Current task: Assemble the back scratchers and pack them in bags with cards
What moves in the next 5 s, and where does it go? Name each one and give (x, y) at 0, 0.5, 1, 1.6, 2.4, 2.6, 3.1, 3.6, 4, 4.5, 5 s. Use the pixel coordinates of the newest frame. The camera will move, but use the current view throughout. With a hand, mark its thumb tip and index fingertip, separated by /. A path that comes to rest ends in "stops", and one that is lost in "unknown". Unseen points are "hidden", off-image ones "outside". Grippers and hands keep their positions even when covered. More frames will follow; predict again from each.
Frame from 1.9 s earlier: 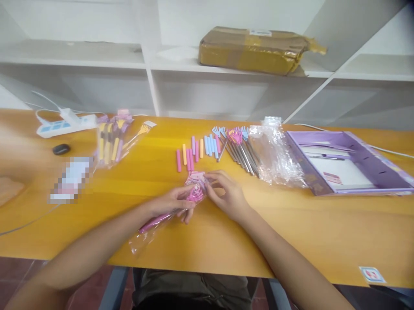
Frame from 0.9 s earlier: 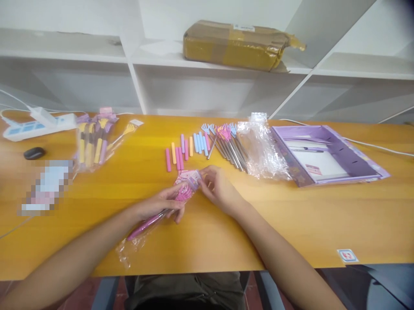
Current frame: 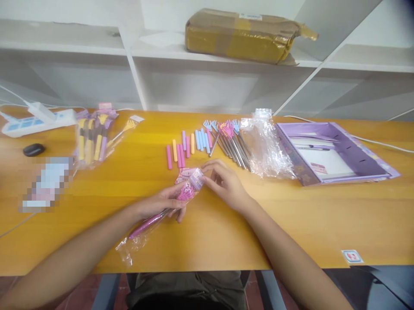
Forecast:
pink claw back scratcher with metal shaft: (176, 202) (176, 202) (176, 207) (175, 208) (174, 206) (176, 206) (174, 218) (174, 210) (209, 190) (212, 176) (216, 188)
pink handle grip: (141, 229) (140, 229) (139, 230) (137, 232) (135, 231) (137, 229) (136, 227) (135, 231) (178, 210) (188, 196) (189, 201)
clear plastic bag: (158, 218) (158, 218) (157, 221) (157, 222) (156, 220) (158, 220) (158, 228) (164, 219) (214, 186) (231, 158) (286, 139)
small pink and purple card: (196, 179) (198, 180) (200, 186) (199, 186) (200, 186) (198, 187) (206, 175) (187, 178) stops
left hand: (188, 203)/(197, 185) (188, 203)/(197, 188) (189, 209)/(196, 208) (190, 210)/(196, 206) (189, 207)/(189, 207) (190, 208)/(190, 208) (187, 226)/(194, 228) (188, 211)/(190, 216) (188, 214)/(192, 217) (188, 203)/(187, 210) (187, 206)/(176, 213)
right hand: (203, 178)/(201, 174) (210, 172)/(207, 174) (203, 179)/(206, 184) (204, 180)/(204, 179) (207, 182)/(206, 185) (204, 184)/(204, 186) (208, 175)/(209, 177) (199, 195)/(196, 193) (256, 153)/(249, 162) (256, 144)/(250, 153) (282, 119)/(285, 122)

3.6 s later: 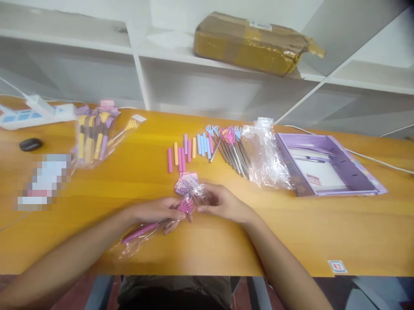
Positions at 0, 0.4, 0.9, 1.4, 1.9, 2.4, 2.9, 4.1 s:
pink claw back scratcher with metal shaft: (175, 214) (210, 198) (214, 186) (217, 199) (212, 191) (219, 222) (218, 235) (268, 176)
pink handle grip: (136, 234) (179, 215) (189, 201) (190, 206) (187, 203) (187, 203) (185, 211) hidden
clear plastic bag: (164, 223) (214, 192) (233, 166) (287, 149) (285, 167) stops
left hand: (188, 216)/(189, 221) (188, 220)/(191, 222) (189, 209)/(187, 215) (188, 212)/(176, 217) (187, 207)/(184, 218) (181, 204)/(184, 208) (191, 212)/(178, 211) unknown
right hand: (201, 203)/(196, 199) (260, 165)/(251, 173) (260, 156)/(252, 162) (284, 129)/(287, 133) (203, 205)/(200, 196) (192, 219)/(194, 219) (191, 215)/(204, 227) (265, 167)/(261, 183)

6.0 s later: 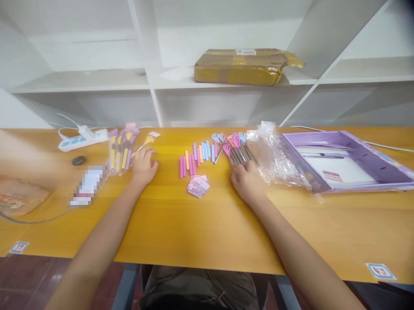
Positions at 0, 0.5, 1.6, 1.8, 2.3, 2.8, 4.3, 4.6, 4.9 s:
yellow claw back scratcher with metal shaft: (141, 146) (143, 145) (194, 200) (200, 202) (196, 201) (194, 202) (192, 210) (192, 209) (216, 195)
yellow handle grip: hidden hidden (167, 234) (169, 233) (164, 230) (163, 230) (158, 228) (161, 228) (190, 219)
clear plastic bag: (139, 149) (141, 148) (185, 213) (190, 213) (184, 211) (180, 212) (184, 214) (179, 215) (213, 197)
small pink and purple card: (155, 134) (155, 135) (209, 177) (216, 180) (208, 181) (213, 183) (197, 184) stops
left hand: (155, 162)/(157, 154) (151, 159)/(139, 150) (195, 205)/(195, 206) (198, 212)/(209, 210) (199, 216)/(209, 207) (199, 216)/(210, 206) (196, 227)/(212, 228) (195, 224)/(209, 227) (195, 220)/(211, 223)
right hand: (234, 172)/(232, 168) (236, 172)/(233, 173) (215, 188)/(220, 166) (214, 185)/(218, 169) (215, 187)/(214, 185) (224, 178)/(227, 176) (216, 215)/(207, 205) (215, 195)/(222, 211) (254, 167)/(253, 175)

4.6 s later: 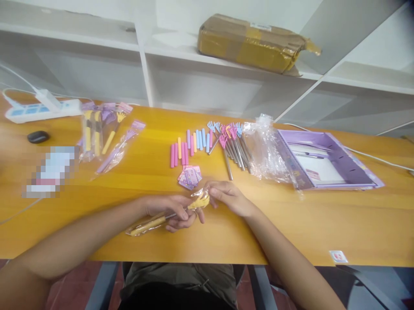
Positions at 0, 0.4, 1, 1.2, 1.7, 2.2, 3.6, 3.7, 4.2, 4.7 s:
yellow claw back scratcher with metal shaft: (188, 208) (219, 193) (224, 189) (218, 183) (218, 183) (209, 171) (219, 208) (217, 206) (216, 207) (216, 215)
yellow handle grip: (147, 226) (181, 215) (193, 205) (193, 202) (188, 206) (187, 192) (186, 188) stops
clear plastic bag: (171, 215) (214, 195) (256, 172) (236, 170) (276, 130) (264, 146) stops
left hand: (188, 221)/(202, 223) (188, 218)/(204, 220) (198, 216)/(197, 221) (198, 206)/(194, 219) (198, 200)/(192, 215) (197, 202)/(184, 204) (181, 179)/(177, 188) (181, 178)/(176, 186) (180, 176)/(175, 184) (182, 174)/(173, 184)
right hand: (212, 190)/(216, 206) (256, 162)/(251, 170) (291, 153)/(284, 153) (247, 166)/(246, 164) (290, 130)/(295, 127) (203, 199)/(195, 190) (192, 187)/(200, 205) (191, 187)/(199, 205) (192, 188)/(200, 208) (191, 195)/(203, 210)

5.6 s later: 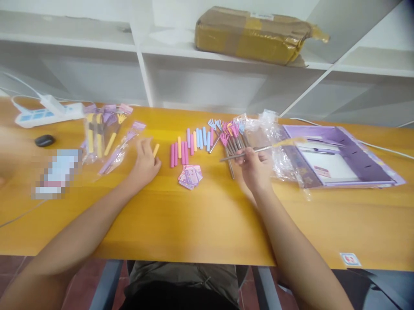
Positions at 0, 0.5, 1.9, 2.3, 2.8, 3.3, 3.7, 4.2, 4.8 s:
yellow claw back scratcher with metal shaft: (265, 148) (231, 148) (229, 151) stops
yellow handle grip: (155, 151) (165, 157) stops
purple back scratcher: (120, 149) (120, 149) (168, 202) (167, 202) (166, 203) (162, 219) (165, 210) (217, 180) (220, 180)
clear plastic bag: (122, 151) (122, 151) (165, 208) (165, 208) (165, 208) (170, 221) (167, 212) (224, 178) (229, 176)
small pink and purple card: (139, 126) (139, 126) (200, 171) (202, 174) (202, 175) (211, 166) (192, 174) stops
left hand: (155, 158)/(153, 138) (158, 156)/(160, 148) (191, 199)/(193, 178) (189, 200)/(192, 174) (185, 199)/(195, 177) (177, 228)/(189, 228) (180, 210)/(189, 211) (188, 206)/(196, 206) (190, 202)/(194, 208)
right hand: (246, 147)/(247, 158) (231, 159)/(235, 160) (206, 173)/(212, 166) (211, 171)/(207, 171) (208, 170)/(208, 175) (214, 163)/(215, 170) (208, 174)/(208, 179) (252, 157)/(238, 172) (267, 149)/(256, 163)

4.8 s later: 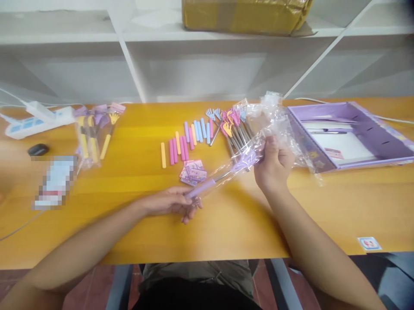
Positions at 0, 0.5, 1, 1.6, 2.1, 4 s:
purple back scratcher: (223, 175) (207, 186) (230, 172) (221, 172) (211, 166) (211, 172)
clear plastic bag: (233, 169) (209, 185) (237, 169) (221, 175) (221, 163) (278, 119)
left hand: (193, 202)/(198, 207) (196, 223)/(201, 214) (195, 214)/(201, 207) (189, 200)/(201, 205) (194, 188)/(181, 184) (193, 189)/(189, 198)
right hand: (273, 136)/(261, 152) (232, 153)/(232, 166) (276, 141)/(268, 166) (250, 141)/(263, 159) (245, 144)/(253, 163) (283, 117)/(289, 117)

